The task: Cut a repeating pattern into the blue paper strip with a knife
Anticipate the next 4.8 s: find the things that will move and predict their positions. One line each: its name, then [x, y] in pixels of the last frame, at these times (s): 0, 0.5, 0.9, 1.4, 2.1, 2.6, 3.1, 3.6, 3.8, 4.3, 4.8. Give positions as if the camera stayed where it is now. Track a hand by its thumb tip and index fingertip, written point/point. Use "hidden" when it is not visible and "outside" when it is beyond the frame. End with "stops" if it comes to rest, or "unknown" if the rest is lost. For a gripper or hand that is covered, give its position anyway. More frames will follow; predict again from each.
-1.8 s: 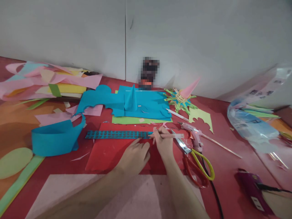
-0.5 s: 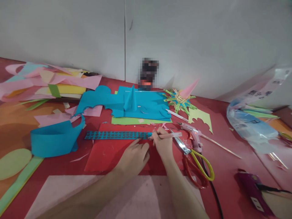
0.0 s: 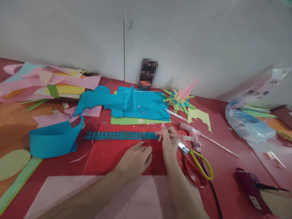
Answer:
pink craft knife: [173, 136] [171, 135] [171, 135] [167, 137] [170, 136] [165, 135] stops
left hand: [148, 153]/[149, 158] [148, 153]/[149, 158] [147, 152]/[149, 156] [147, 152]/[150, 150] [147, 152]/[151, 148] [147, 152]/[150, 153] [148, 154]/[148, 158] stops
right hand: [164, 126]/[163, 135] [161, 127]/[162, 135] [160, 126]/[161, 135] [157, 127]/[158, 135] [159, 125]/[161, 136] [153, 126]/[158, 136] [154, 127]/[158, 136] [153, 127]/[157, 136] [152, 128]/[157, 137] [155, 128]/[158, 136] [154, 127]/[158, 136]

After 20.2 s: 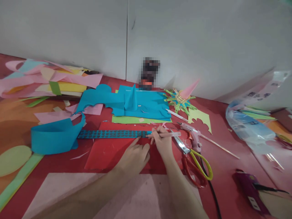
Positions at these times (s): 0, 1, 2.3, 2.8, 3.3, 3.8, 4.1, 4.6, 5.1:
pink craft knife: [164, 135] [164, 135] [166, 135] [165, 135] [165, 135] [165, 135] [165, 135] [171, 135] [175, 136]
right hand: [153, 129]/[156, 136] [153, 128]/[156, 137] [155, 129]/[158, 136] [154, 129]/[158, 137] [154, 130]/[158, 137] [154, 129]/[157, 137] [154, 129]/[157, 137] [161, 126]/[163, 136] [167, 127]/[166, 136]

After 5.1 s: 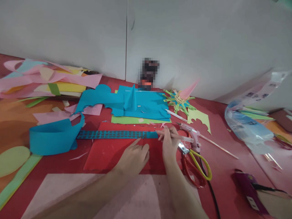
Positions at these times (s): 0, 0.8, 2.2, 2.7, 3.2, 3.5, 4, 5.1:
pink craft knife: [174, 136] [171, 136] [166, 136] [165, 137] [159, 136] stops
left hand: [145, 149]/[146, 157] [143, 149]/[144, 154] [143, 150]/[145, 154] [143, 150]/[145, 153] [143, 151]/[146, 151] [144, 151]/[146, 151] [143, 151]/[146, 151] [143, 151]/[147, 147]
right hand: [167, 127]/[166, 136] [162, 126]/[162, 135] [155, 126]/[157, 135] [155, 127]/[157, 136] [147, 128]/[152, 137] stops

